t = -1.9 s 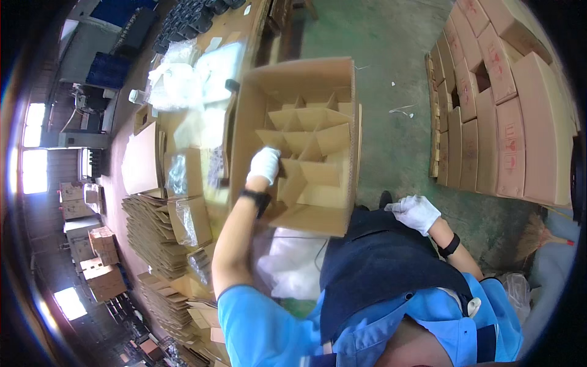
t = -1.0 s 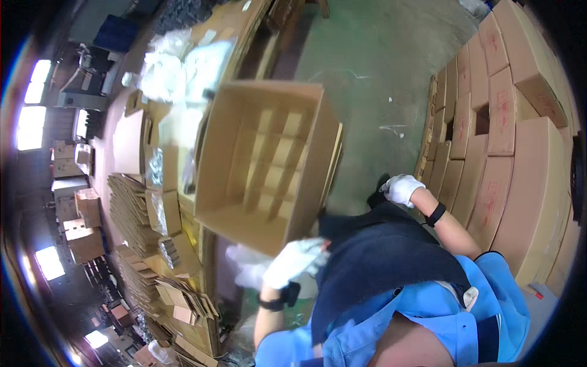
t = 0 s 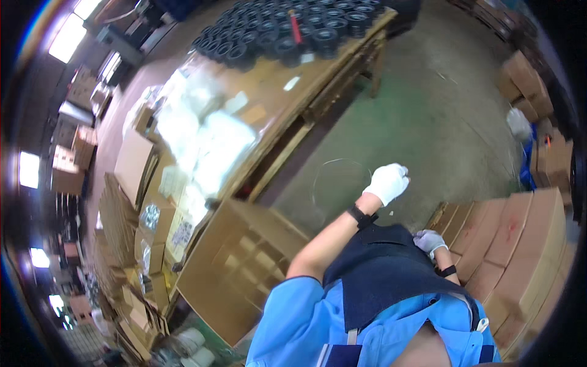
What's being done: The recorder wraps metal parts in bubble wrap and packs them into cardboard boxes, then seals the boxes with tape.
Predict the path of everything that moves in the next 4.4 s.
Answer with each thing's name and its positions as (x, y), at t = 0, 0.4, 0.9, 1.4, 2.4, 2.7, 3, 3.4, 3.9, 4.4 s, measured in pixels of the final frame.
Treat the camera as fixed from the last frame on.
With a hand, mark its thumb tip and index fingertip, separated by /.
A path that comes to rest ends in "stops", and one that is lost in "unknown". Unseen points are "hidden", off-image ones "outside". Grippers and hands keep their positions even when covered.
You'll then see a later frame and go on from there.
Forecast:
dark metal piston: (288, 51) (288, 51) (288, 51) (288, 51) (278, 89) (264, 104) (250, 95) (253, 91) (264, 100) (266, 92)
clear plastic bag: hidden hidden (236, 142) (240, 143) (265, 119) (258, 121) (247, 93) (259, 88) (271, 96) (272, 91)
bubble wrap piece: hidden (192, 96) (192, 96) (192, 96) (192, 96) (192, 96) (192, 96) (192, 96) (192, 96) (148, 92)
white cloth rag: (183, 124) (183, 124) (183, 124) (183, 124) (183, 124) (183, 124) (183, 124) (183, 128) (182, 149) (197, 145)
left hand: (407, 180)/(403, 176) (278, 129)/(269, 127) (239, 151)/(237, 150) (247, 156)/(246, 157) (265, 121)/(267, 126) (253, 119)/(257, 121) (271, 91)/(269, 90) (193, 94)/(185, 89) (183, 115)/(177, 112) (157, 102)/(157, 100)
right hand: (414, 239)/(412, 237) (377, 148)/(375, 148) (298, 33)/(310, 36) (290, 21)/(303, 24) (273, 84)/(276, 91) (265, 97)/(262, 102) (248, 90)/(245, 97) (247, 86)/(246, 93) (269, 101)/(265, 102) (268, 89)/(268, 96)

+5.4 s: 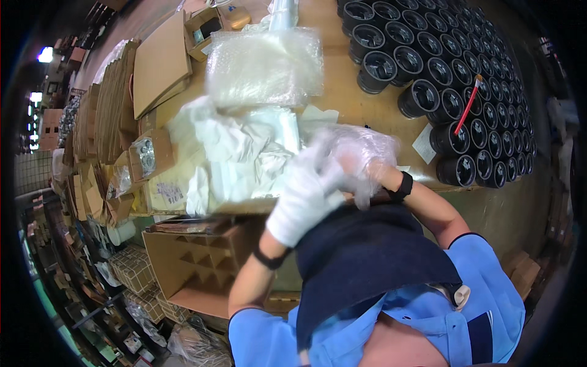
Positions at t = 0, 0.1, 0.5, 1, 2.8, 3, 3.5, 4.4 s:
dark metal piston: (349, 163) (339, 168) (321, 153) (288, 197) hidden hidden hidden hidden
dark metal piston: (419, 99) (419, 99) (419, 99) (419, 99) (412, 97) (415, 98) (395, 143) (342, 134)
clear plastic bag: (353, 166) (345, 172) (321, 153) (290, 194) hidden hidden hidden hidden
clear plastic bag: hidden hidden hidden hidden hidden hidden (277, 155) (352, 144)
bubble wrap piece: (353, 158) (347, 171) (320, 145) (286, 192) hidden hidden hidden hidden
white cloth rag: (234, 145) (234, 145) (234, 145) (234, 145) (217, 155) (221, 152) (211, 149) (223, 144)
left hand: (340, 178)/(336, 155) (330, 167)/(324, 139) (327, 167)/(322, 152) (255, 194)/(264, 184) (279, 168)/(279, 162) (283, 172)/(281, 175) (250, 168)/(250, 164) (373, 200)/(370, 198)
right hand: (338, 174)/(338, 165) (336, 172)/(337, 164) (335, 154)/(335, 156) (419, 96)/(425, 95) (404, 93)/(421, 99) (405, 90)/(419, 96) (395, 144)/(394, 142) (355, 113)/(336, 116)

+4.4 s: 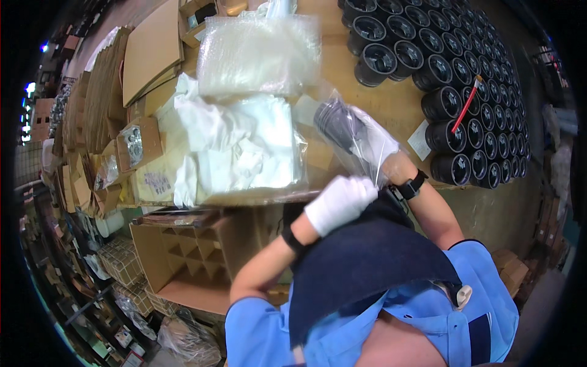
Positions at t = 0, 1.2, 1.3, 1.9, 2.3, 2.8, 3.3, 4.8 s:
dark metal piston: (341, 127) (339, 147) (338, 150) (306, 157) (307, 144) (242, 216) (207, 237) hidden
dark metal piston: (375, 64) (375, 64) (375, 64) (375, 64) (375, 64) (375, 64) (375, 64) (387, 132)
clear plastic bag: (350, 138) (348, 157) (347, 158) (313, 158) (308, 143) (249, 211) (210, 236) hidden
bubble wrap piece: (260, 55) (322, 140) (329, 140) (310, 151) (309, 139) (250, 209) (209, 236) hidden
white cloth rag: (218, 128) (218, 128) (218, 128) (218, 128) (218, 128) (218, 128) (218, 128) (204, 129)
left hand: (368, 196)/(366, 194) (329, 146)/(328, 136) (335, 140)/(334, 129) (304, 154)/(299, 129) (319, 158)/(314, 140) (213, 215)/(225, 200) (211, 254)/(209, 250) (217, 166)/(217, 161)
right hand: (355, 106)/(335, 107) (341, 159)/(335, 141) (334, 162)/(328, 142) (331, 144)/(321, 132) (326, 149)/(321, 145) (342, 145)/(336, 140) (317, 166)/(311, 161) (388, 127)/(387, 127)

